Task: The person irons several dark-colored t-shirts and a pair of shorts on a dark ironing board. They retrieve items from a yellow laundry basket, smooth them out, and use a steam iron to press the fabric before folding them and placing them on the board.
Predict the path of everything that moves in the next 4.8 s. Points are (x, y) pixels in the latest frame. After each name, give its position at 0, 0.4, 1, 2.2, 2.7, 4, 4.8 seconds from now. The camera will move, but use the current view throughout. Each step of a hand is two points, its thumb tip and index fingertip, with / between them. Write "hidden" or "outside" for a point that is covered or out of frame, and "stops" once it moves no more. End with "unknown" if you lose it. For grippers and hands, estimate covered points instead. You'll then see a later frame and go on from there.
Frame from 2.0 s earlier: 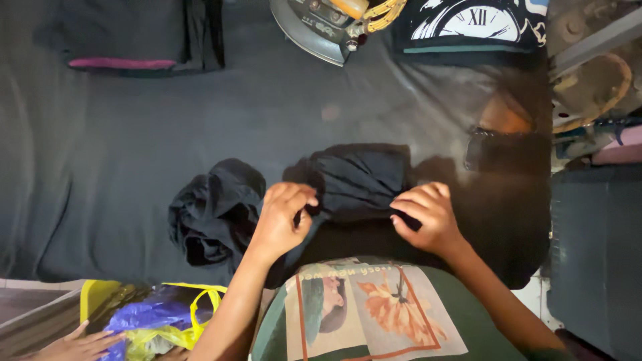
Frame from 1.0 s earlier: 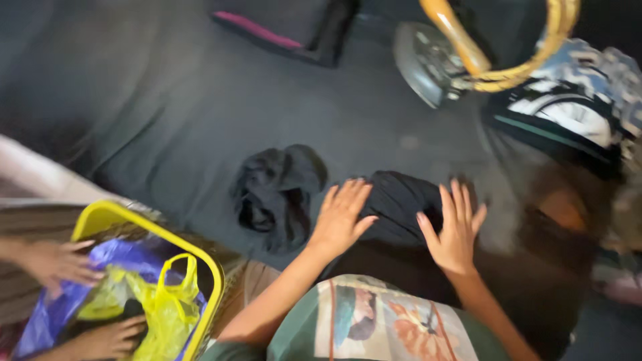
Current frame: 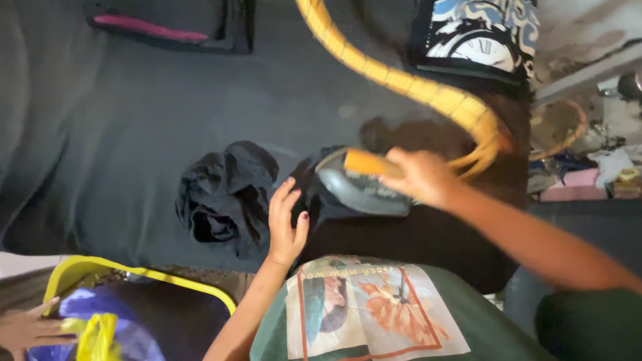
folded black underwear: (336, 203) (336, 203) (336, 203) (310, 210) (282, 250) outside outside
black briefs: (227, 199) (227, 199) (227, 199) (227, 199) (227, 199) (153, 214) (387, 166)
steam iron with wooden handle: (366, 185) (357, 174) (350, 168) (356, 42) stops
left hand: (305, 212)/(298, 193) (281, 220)/(277, 208) (255, 226)/(254, 218) (273, 185)/(252, 180) (261, 209)/(249, 197) (124, 173)/(92, 163) (276, 157)/(262, 125)
right hand: (380, 182)/(389, 165) (370, 175)/(381, 158) (357, 161)/(370, 160) (351, 199)/(365, 193) (328, 212)/(334, 189) (182, 176)/(176, 161) (498, 102)/(503, 95)

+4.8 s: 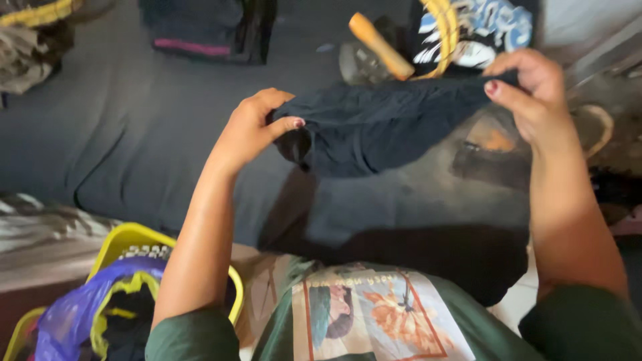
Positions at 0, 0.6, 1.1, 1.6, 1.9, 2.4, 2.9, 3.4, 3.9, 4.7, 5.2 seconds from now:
black briefs: (386, 125) (381, 154) (358, 162) (359, 160) (369, 170) (413, 188) (400, 65) (324, 163) (332, 168) (331, 165) (338, 151)
left hand: (301, 126)/(293, 101) (263, 132)/(267, 109) (335, 213)/(327, 203) (349, 215)/(344, 207) (358, 206)/(357, 193) (367, 217)/(358, 208) (288, 100)/(281, 93) (268, 195)/(263, 190) (282, 149)/(271, 134) (267, 148)/(255, 145) (287, 177)/(278, 161)
right hand: (485, 95)/(488, 88) (499, 112)/(508, 111) (379, 213)/(373, 200) (369, 236)/(361, 203) (371, 225)/(370, 199) (467, 148)/(456, 136) outside (390, 224)/(376, 216) (337, 99)/(340, 82) (363, 89)/(359, 89) (410, 211)/(384, 206)

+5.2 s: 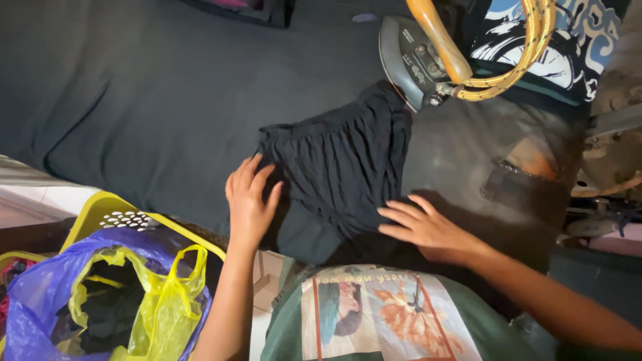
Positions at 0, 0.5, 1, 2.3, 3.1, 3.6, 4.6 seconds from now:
black briefs: (339, 160) (334, 153) (324, 146) (274, 154) (318, 165) (323, 173) (317, 198)
left hand: (277, 184)/(268, 166) (284, 196)/(275, 181) (331, 190)/(319, 162) (193, 186)/(205, 162) (287, 174)/(285, 167) (312, 179)/(319, 155) (293, 191)/(291, 181)
right hand: (411, 236)/(383, 228) (366, 146)/(357, 138) (335, 154)/(336, 121) (271, 226)/(267, 181) (354, 208)/(354, 195) (340, 181)/(345, 171) (346, 199)/(348, 191)

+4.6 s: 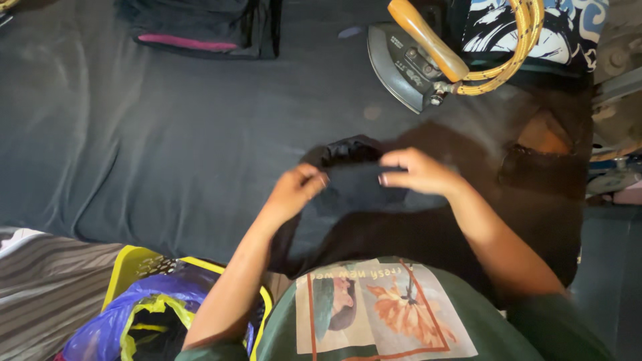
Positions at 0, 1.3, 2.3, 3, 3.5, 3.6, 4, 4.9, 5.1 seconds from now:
black briefs: (356, 178) (325, 193) (325, 193) (325, 193) (325, 193) (325, 193) (340, 177) (296, 171) (296, 171)
steam iron with wooden handle: (409, 62) (404, 67) (350, 166) (351, 168) (384, 83) (389, 57) (371, 39) stops
left hand: (329, 185)/(324, 178) (312, 216)/(285, 190) (267, 227)/(253, 214) (271, 229)/(265, 219) (282, 213)/(277, 202) (287, 203)/(278, 192) (320, 181)/(298, 175) (286, 176)/(262, 156) (263, 200)/(246, 188)
right hand: (382, 183)/(381, 175) (421, 77)/(437, 36) (356, 165)/(366, 145) (361, 171)/(378, 167) (396, 72)/(408, 60) (401, 41)/(413, 30) (366, 156)/(374, 121) (309, 163)/(314, 131) (332, 181)/(341, 153)

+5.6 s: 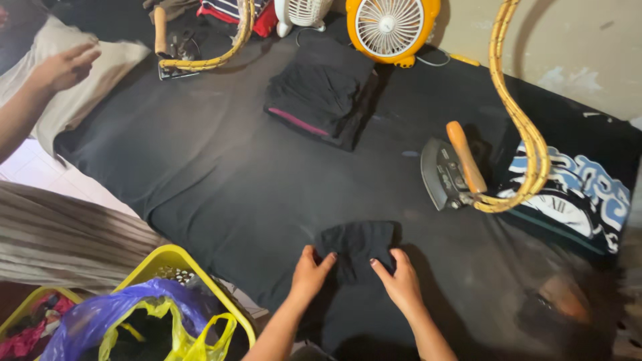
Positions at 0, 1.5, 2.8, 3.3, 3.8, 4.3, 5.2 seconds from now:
black briefs: (356, 251) (316, 115) hidden hidden hidden hidden hidden
black t-shirt with white skeleton print: hidden hidden outside outside outside (216, 296) outside
left hand: (334, 256)/(317, 254) (303, 129)/(298, 106) outside outside outside outside outside/(356, 357)
right hand: (374, 260)/(390, 250) (337, 142)/(342, 119) outside outside outside (272, 272)/(255, 254) (470, 339)/(479, 295)

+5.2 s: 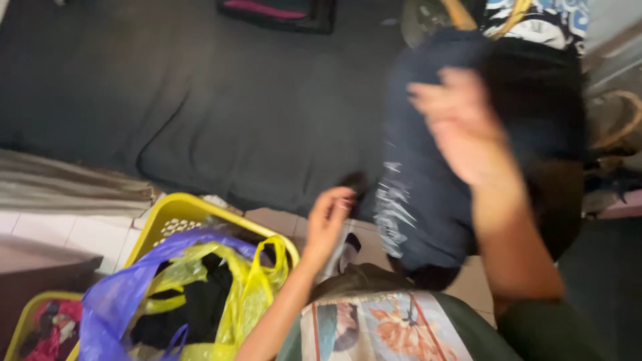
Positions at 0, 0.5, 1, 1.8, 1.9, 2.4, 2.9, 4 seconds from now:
black t-shirt with white skeleton print: (436, 170) (407, 166) (441, 152) (395, 153) (354, 143) (377, 145) (365, 182) (437, 128)
left hand: (345, 209)/(347, 198) (346, 198)/(344, 184) (279, 94)/(278, 80) (259, 146)/(253, 141) (222, 131)/(216, 126) (311, 220)/(311, 221) (234, 187)/(235, 187) (334, 8)/outside
right hand: (446, 131)/(450, 85) (458, 165)/(464, 162) outside (380, 67)/(382, 65) (386, 27)/(387, 28) (420, 129)/(427, 110) (456, 211)/(468, 194) outside

